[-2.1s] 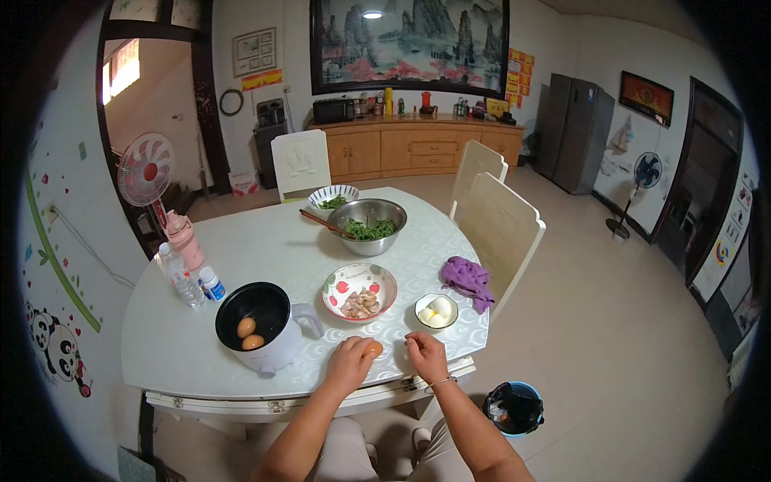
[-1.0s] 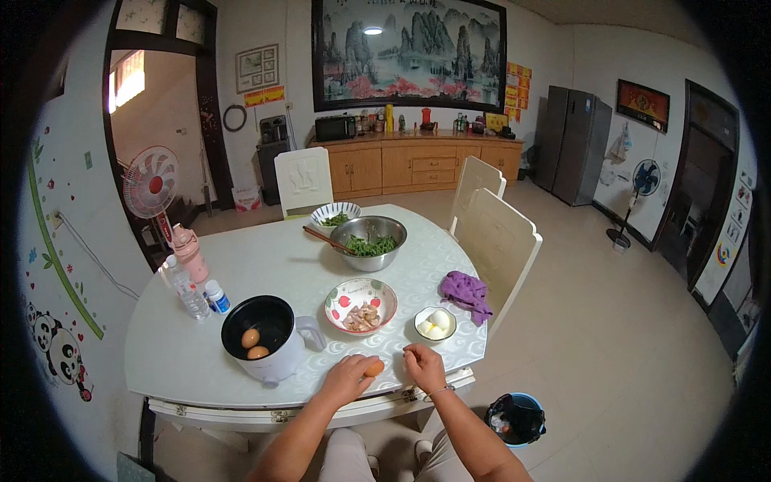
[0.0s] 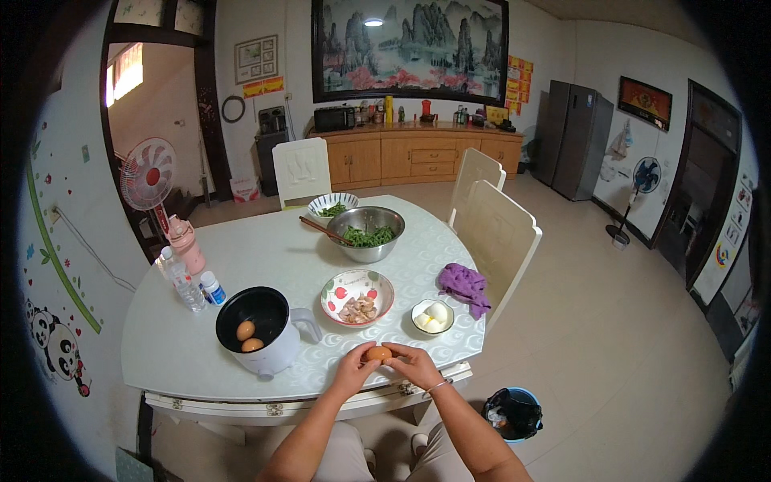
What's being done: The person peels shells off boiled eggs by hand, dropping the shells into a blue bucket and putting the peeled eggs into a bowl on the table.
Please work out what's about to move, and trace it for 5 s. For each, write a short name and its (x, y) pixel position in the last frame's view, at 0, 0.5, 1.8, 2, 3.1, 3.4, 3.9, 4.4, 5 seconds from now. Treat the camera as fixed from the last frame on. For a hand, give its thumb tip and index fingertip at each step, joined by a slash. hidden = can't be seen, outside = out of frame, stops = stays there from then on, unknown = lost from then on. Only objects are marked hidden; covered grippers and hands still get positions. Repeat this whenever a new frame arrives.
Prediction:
boiled egg: (378, 353) (377, 355) (444, 355) (485, 362) (526, 383) (529, 381) (531, 382) stops
left hand: (377, 362)/(373, 342) (378, 364)/(372, 340) (443, 364)/(440, 344) (479, 370)/(479, 352) (527, 392)/(525, 374) (526, 383)/(525, 377) stops
right hand: (387, 360)/(384, 346) (388, 357)/(385, 347) (465, 355)/(457, 348) (507, 362)/(499, 356) (534, 389)/(527, 384) (542, 386)/(536, 381) (539, 385)/(533, 381) (540, 391)/(535, 385) (538, 392)/(533, 387)

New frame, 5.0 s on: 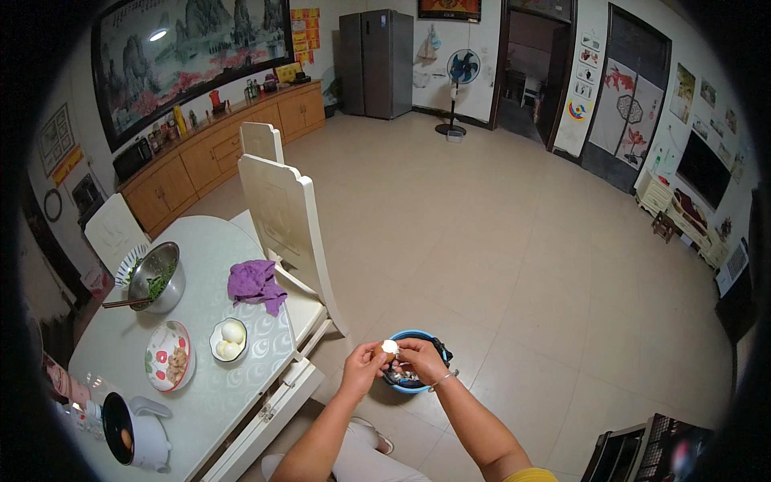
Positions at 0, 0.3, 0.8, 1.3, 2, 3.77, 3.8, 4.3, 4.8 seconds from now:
boiled egg: (389, 348) (384, 350) (383, 352) (385, 352) (384, 357) (372, 358) (373, 360) (380, 357) (381, 361)
left hand: (383, 354)/(380, 344) (378, 352)/(379, 346) (385, 359)/(379, 347) (383, 358)/(377, 348) (373, 357)/(377, 355) (367, 362)/(372, 353) (366, 362)/(372, 353) (390, 366)/(382, 348) (390, 368)/(380, 353)
right hand: (398, 351)/(391, 346) (397, 350)/(390, 345) (394, 354)/(389, 350) (394, 356)/(388, 350) (400, 354)/(395, 352) (395, 356)/(390, 358) stops

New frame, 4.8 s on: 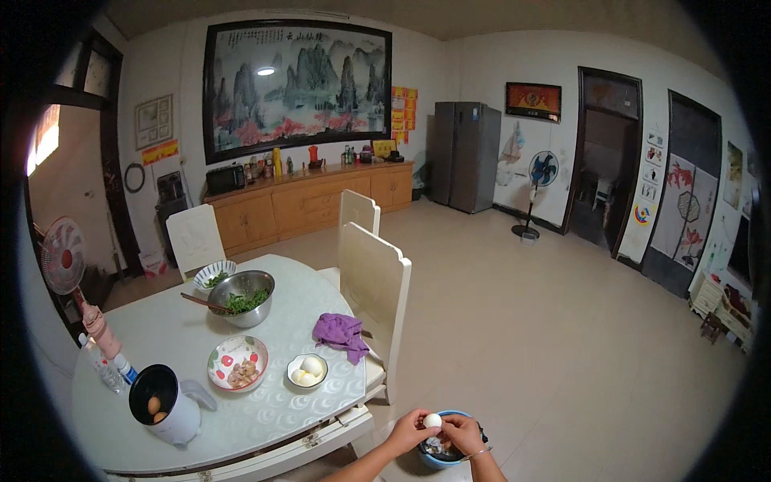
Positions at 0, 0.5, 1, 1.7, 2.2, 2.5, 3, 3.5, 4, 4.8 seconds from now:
left hand: (440, 428)/(433, 416) (420, 425)/(430, 414) (431, 432)/(430, 415) (429, 432)/(429, 419) (429, 435)/(432, 419) (431, 435)/(433, 424) (424, 435)/(429, 426) stops

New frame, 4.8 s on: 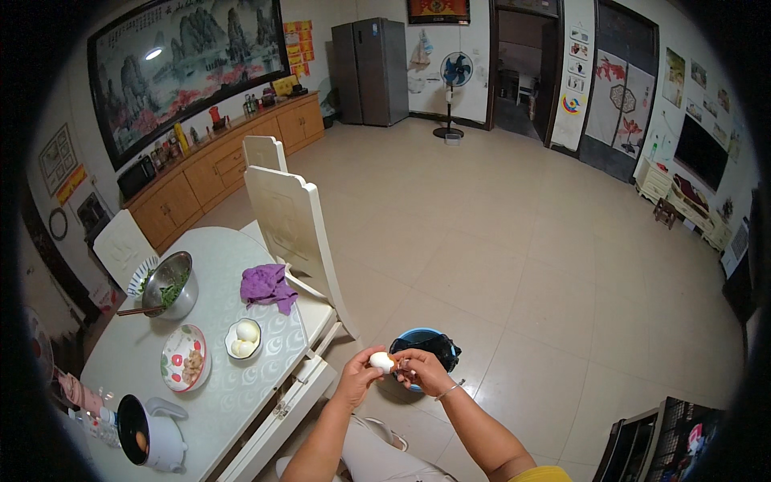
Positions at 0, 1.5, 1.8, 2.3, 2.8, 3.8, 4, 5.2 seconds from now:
boiled egg: (381, 361) (369, 354) (368, 357) (371, 360) (376, 352) (373, 354) (370, 355) (221, 330)
eggshell pieces: (401, 366) (432, 351) (428, 339) (418, 365) (418, 365) (418, 365) (418, 365) hidden
left hand: (382, 371)/(383, 349) (356, 354)/(374, 352) (356, 358)/(373, 356) (358, 363)/(371, 358) (365, 355)/(381, 351) (362, 356)/(380, 353) (360, 356)/(382, 354) (232, 334)/(217, 320)
right hand: (401, 360)/(396, 359) (441, 333)/(423, 339) (435, 323)/(426, 326) (432, 320)/(426, 321) (397, 358)/(398, 353) (422, 348)/(424, 348) (427, 347)/(435, 350) (401, 364)/(401, 360)

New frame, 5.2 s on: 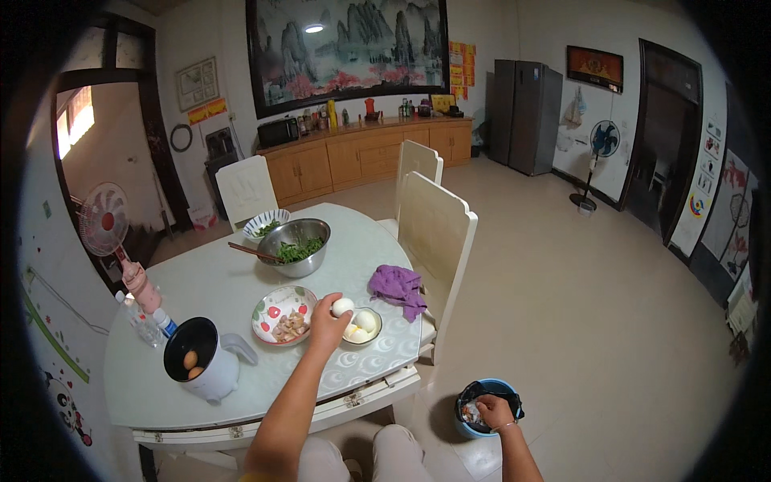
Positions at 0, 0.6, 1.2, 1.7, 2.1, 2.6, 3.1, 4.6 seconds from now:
boiled egg: (342, 307) (355, 316) stops
boiled egg: (190, 359) (190, 359) (190, 359) (192, 352) (193, 346) (195, 338) (210, 338) (300, 371)
left hand: (347, 314)/(338, 296) (346, 319)/(346, 309) (251, 335)/(248, 317) (197, 353)/(190, 350) (204, 356)/(197, 349) (200, 345)/(195, 330) (218, 347)/(207, 336) (304, 380)/(296, 362)
right hand: (478, 404)/(478, 401) (478, 397)/(478, 396) (471, 382)/(474, 365) (318, 373)/(315, 366) (300, 383)/(297, 379) (324, 361)/(323, 357) (329, 363)/(330, 359) (327, 363)/(329, 361)

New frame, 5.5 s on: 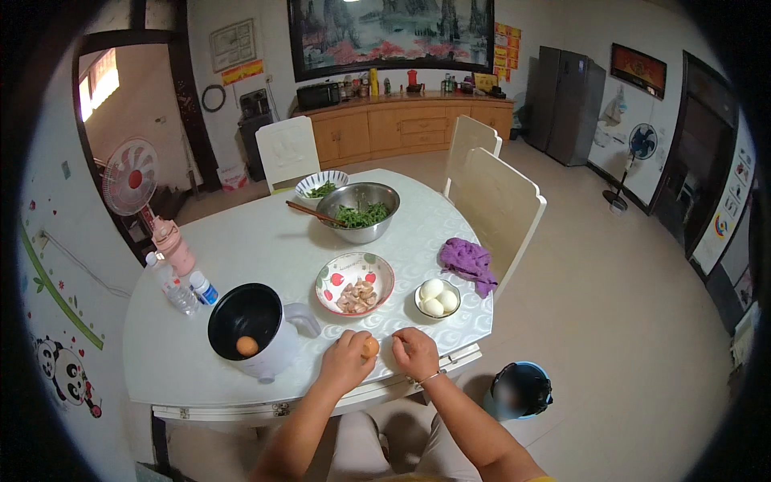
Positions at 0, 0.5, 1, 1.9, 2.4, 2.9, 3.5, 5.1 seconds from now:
boiled egg: (369, 347) (374, 349) (367, 338) (378, 335) (375, 332) (377, 335) (378, 335) (371, 340)
left hand: (375, 356)/(369, 335) (377, 360)/(374, 335) (372, 350)/(364, 329) (366, 333)/(374, 329) (372, 345)/(371, 323) (374, 342)/(372, 323) (378, 342)/(373, 324) (371, 341)/(365, 327)
right hand: (397, 340)/(397, 337) (398, 340)/(398, 338) (399, 341)/(400, 339) (391, 340)/(390, 325) (385, 337)/(383, 324) (388, 334)/(387, 326) (388, 336)/(387, 328) (384, 340)/(379, 331)

